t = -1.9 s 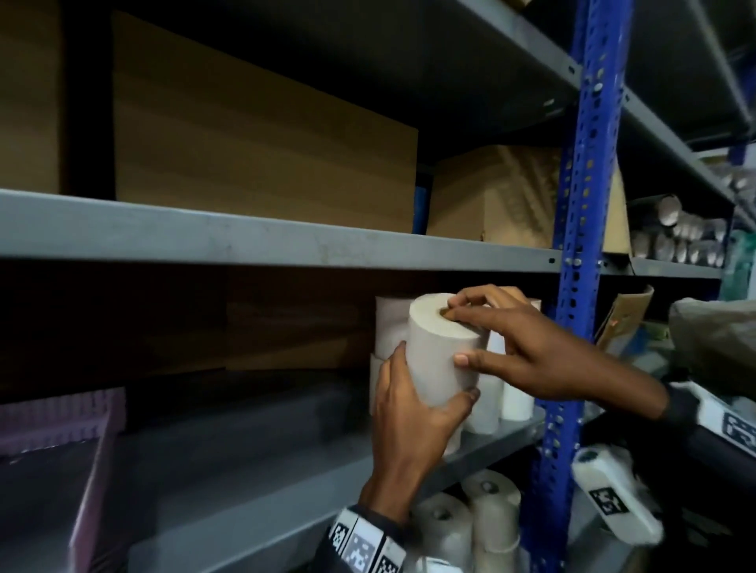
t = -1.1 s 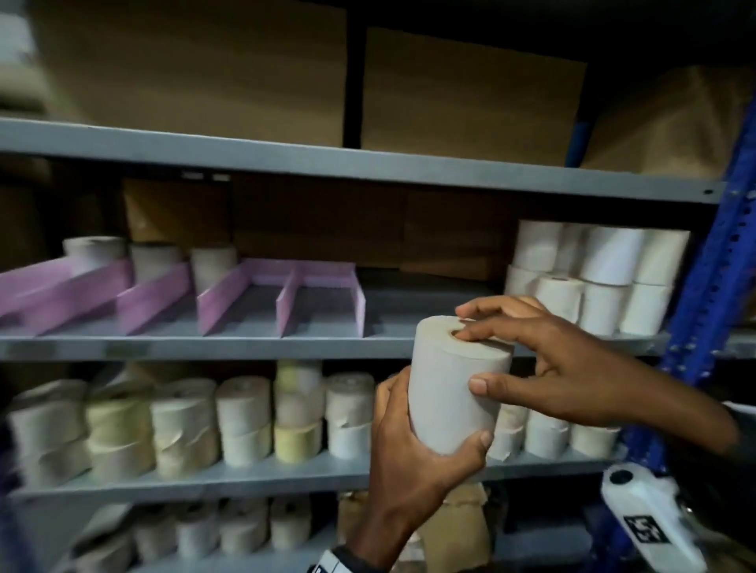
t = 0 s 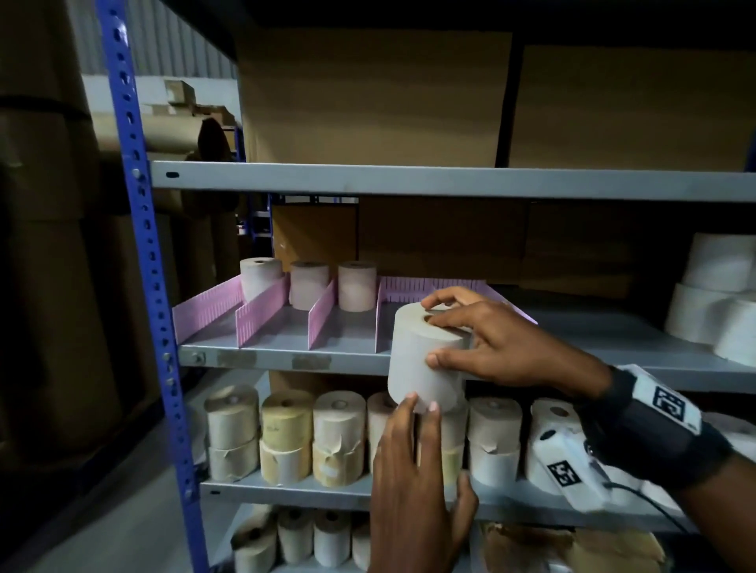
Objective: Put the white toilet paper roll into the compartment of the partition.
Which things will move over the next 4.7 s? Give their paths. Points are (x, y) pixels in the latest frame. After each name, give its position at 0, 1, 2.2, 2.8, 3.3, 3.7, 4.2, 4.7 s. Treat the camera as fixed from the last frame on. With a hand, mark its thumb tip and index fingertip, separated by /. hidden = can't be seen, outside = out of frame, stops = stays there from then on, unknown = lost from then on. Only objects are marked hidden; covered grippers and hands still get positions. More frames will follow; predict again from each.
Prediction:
white paper roll: (425, 358) (409, 324) (405, 293) stops
left hand: (470, 489)/(442, 410) (448, 409)/(419, 356) (407, 400)/(409, 362) (425, 410)/(413, 357) (448, 423)/(432, 377) (576, 460)/(570, 435) outside/(740, 390) outside/(718, 328)
right hand: (427, 357)/(419, 332) (408, 312)/(404, 291) (404, 282)/(403, 265) (406, 275)/(403, 263) (478, 327)/(478, 309) (666, 431)/(660, 408) outside outside

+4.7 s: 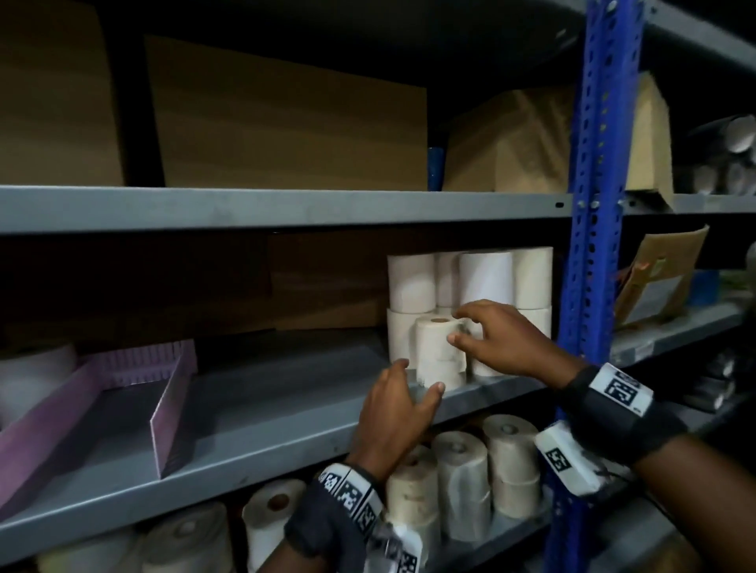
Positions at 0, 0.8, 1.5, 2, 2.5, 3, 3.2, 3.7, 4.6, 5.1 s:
small off-white paper roll: (439, 352) (437, 350) (185, 551) outside (52, 451) (104, 403) (111, 385) (133, 368) (139, 365) (139, 365)
left hand: (441, 382)/(408, 357) (460, 376)/(429, 349) outside/(165, 543) outside outside/(83, 506) (139, 534)/(112, 488) (138, 539)/(114, 490) (136, 551)/(116, 491) outside/(88, 474) (308, 541)/(306, 474)
right hand: (449, 337)/(452, 316) (439, 351)/(430, 328) outside/(162, 497) outside (34, 443)/(48, 419) (98, 390)/(106, 377) (110, 371)/(128, 367) (135, 354)/(136, 341) (122, 367)/(120, 336) (340, 393)/(353, 368)

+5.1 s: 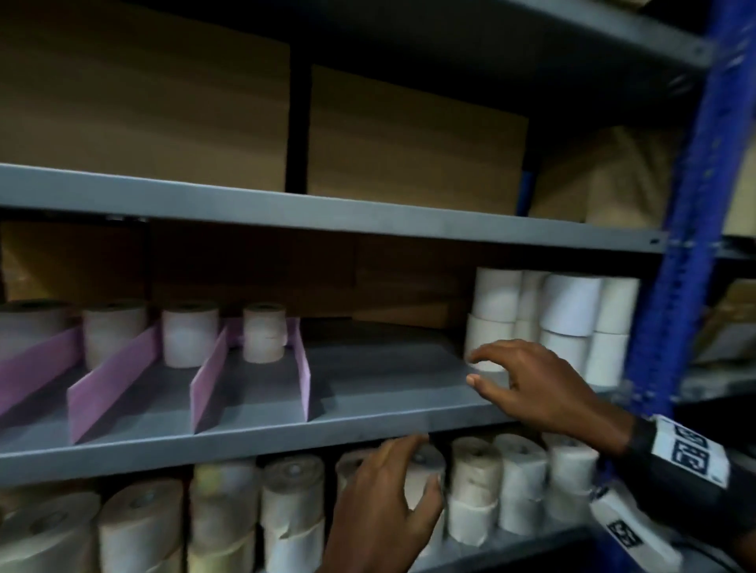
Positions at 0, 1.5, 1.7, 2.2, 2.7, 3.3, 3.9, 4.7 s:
white paper roll: (496, 294) (493, 294) (497, 300) (449, 418) outside hidden outside outside
left hand: (446, 482)/(439, 434) (509, 318)/(488, 303) (519, 328)/(492, 310) (477, 482)/(431, 399) outside unknown
right hand: (470, 377)/(468, 360) (492, 288)/(497, 268) (495, 300)/(496, 277) (452, 427)/(442, 381) outside unknown

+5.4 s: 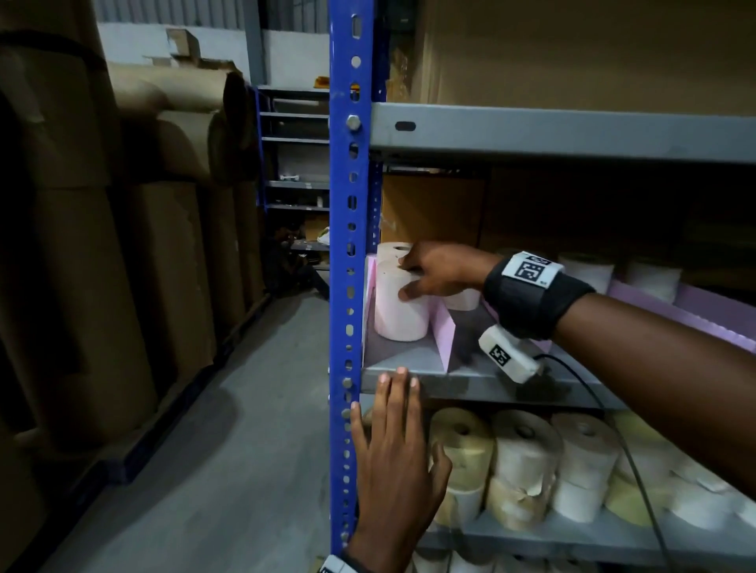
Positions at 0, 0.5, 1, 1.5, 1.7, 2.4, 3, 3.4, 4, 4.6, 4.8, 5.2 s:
left hand: (444, 458)/(413, 386) (440, 468)/(413, 396) (442, 452)/(415, 377) outside/(505, 502) outside/(649, 561) outside outside outside outside outside outside outside
right hand: (399, 292)/(404, 266) (396, 286)/(406, 266) (404, 271)/(406, 247) (615, 490)/(600, 450) (747, 571)/(735, 538) outside outside outside outside outside outside outside

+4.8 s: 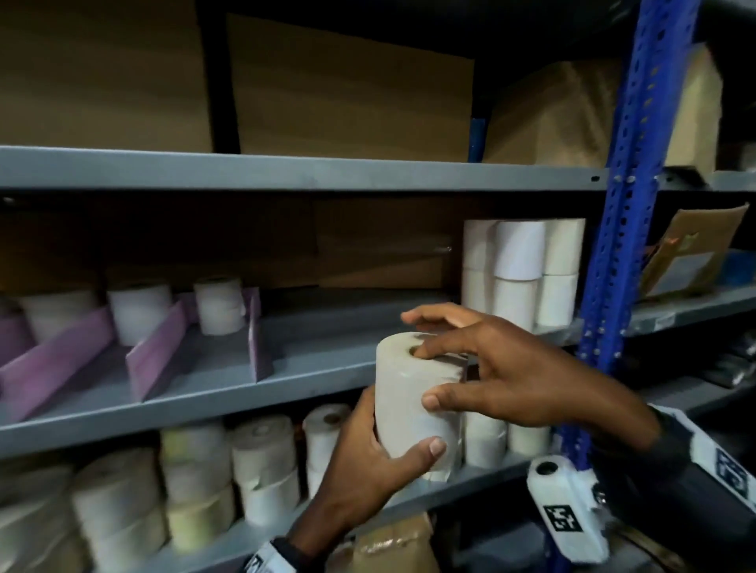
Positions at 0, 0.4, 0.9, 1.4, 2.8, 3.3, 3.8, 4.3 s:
off-white paper roll: (418, 402) (251, 527) outside outside outside outside stops
left hand: (438, 443)/(408, 383) outside/(231, 485) outside outside outside outside outside outside
right hand: (422, 400)/(404, 356) outside/(207, 478) outside outside outside outside outside outside

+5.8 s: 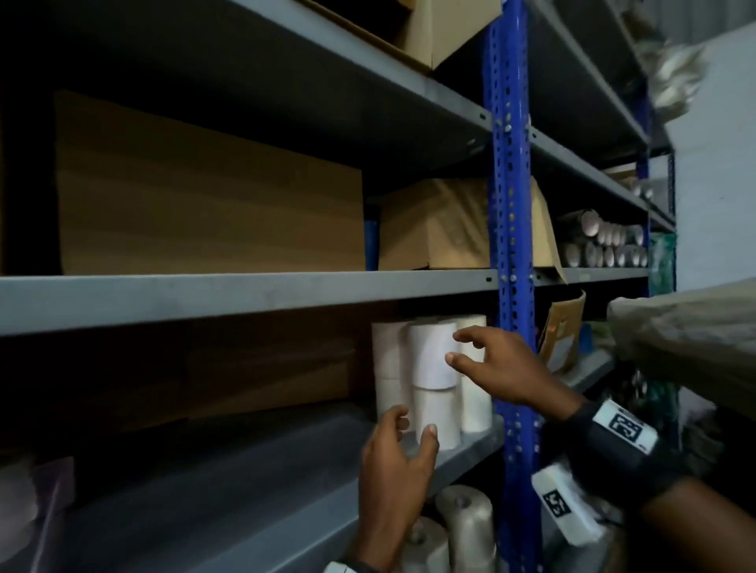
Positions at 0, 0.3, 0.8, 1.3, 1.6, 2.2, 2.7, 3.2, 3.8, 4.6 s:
bluish-white paper roll: (433, 354) (430, 356) (435, 357) (436, 384) (419, 504) hidden hidden hidden hidden outside
left hand: (432, 424)/(408, 400) (442, 387)/(413, 367) (455, 372)/(420, 350) (467, 426)/(421, 379) (472, 572)/(404, 486) unknown
right hand: (447, 354)/(453, 334) (435, 339)/(437, 323) (439, 348)/(432, 328) (446, 385)/(427, 353) (445, 508)/(408, 450) unknown

